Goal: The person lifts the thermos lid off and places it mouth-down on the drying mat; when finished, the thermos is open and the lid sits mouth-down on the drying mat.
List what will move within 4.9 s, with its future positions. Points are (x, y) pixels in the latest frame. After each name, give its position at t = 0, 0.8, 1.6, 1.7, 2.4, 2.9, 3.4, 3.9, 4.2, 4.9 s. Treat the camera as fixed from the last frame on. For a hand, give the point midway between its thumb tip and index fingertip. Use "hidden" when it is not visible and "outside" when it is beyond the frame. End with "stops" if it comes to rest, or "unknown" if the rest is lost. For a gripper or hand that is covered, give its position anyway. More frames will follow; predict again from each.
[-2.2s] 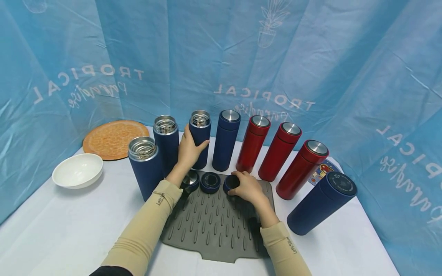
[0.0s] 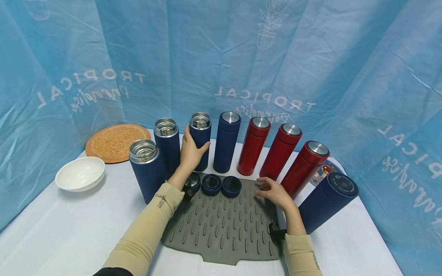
navy thermos body: (225, 147) (225, 147) (226, 147) (226, 147) (225, 147) (226, 149) (225, 145) (220, 157) (215, 170) (216, 173)
navy lid with silver top: (230, 121) (230, 121) (230, 121) (230, 121) (230, 121) (231, 126) (231, 125) (235, 141) (249, 164) (259, 179)
left hand: (195, 133) (218, 143) (222, 140) (222, 139) (222, 136) (222, 138) (222, 137) (222, 153) (228, 167) (233, 176)
right hand: (251, 185) (251, 186) (251, 186) (251, 186) (250, 186) (250, 186) (250, 186) (250, 184) (252, 175) (261, 165)

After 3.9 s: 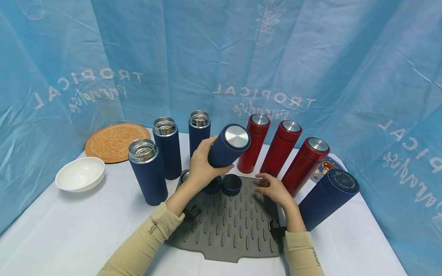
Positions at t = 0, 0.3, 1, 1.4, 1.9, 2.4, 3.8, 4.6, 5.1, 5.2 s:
navy thermos body: (220, 156) (215, 168) (215, 171) (215, 172) (213, 174) (212, 175) (210, 173) stops
navy lid with silver top: (235, 140) (248, 162) (259, 177) (258, 179) (258, 179) (256, 180) stops
left hand: (221, 151) (228, 165) (233, 174) (233, 175) (232, 176) stops
right hand: (250, 182) (252, 173) (261, 163) (256, 169) (252, 171) (251, 172) (248, 177) (247, 179) (247, 170) (248, 170)

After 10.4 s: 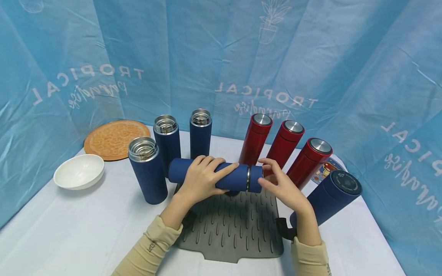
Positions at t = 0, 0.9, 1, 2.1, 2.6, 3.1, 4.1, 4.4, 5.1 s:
navy lid with silver top: (256, 179) (257, 180) (257, 180) (257, 179) (258, 180) (258, 180) (258, 180) (259, 178) (267, 173)

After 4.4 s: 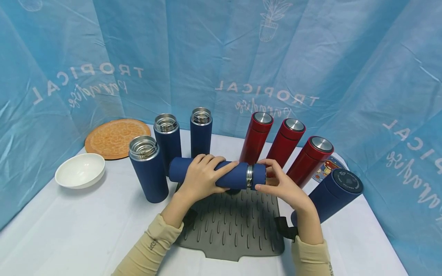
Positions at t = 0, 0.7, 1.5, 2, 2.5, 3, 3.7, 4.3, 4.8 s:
navy thermos body: (210, 172) (212, 172) (217, 152) (218, 148) (224, 154) (227, 153) (230, 143) stops
navy lid with silver top: (260, 177) (268, 172) (267, 176) (266, 176) (265, 177) (264, 178) (264, 179) (263, 180) (259, 183)
left hand: (229, 175) (228, 173) (219, 150) (217, 142) (223, 149) (225, 149) (225, 133) (226, 129) (225, 129)

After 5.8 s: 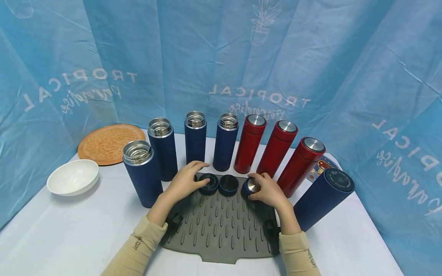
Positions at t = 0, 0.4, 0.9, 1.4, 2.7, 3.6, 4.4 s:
red thermos with lid: (249, 143) (249, 143) (249, 143) (249, 143) (249, 143) (250, 144) (253, 155)
left hand: (205, 172) (200, 176) (195, 177) stops
right hand: (243, 186) (243, 187) (242, 189) (242, 190) (249, 139) (246, 137) (245, 147)

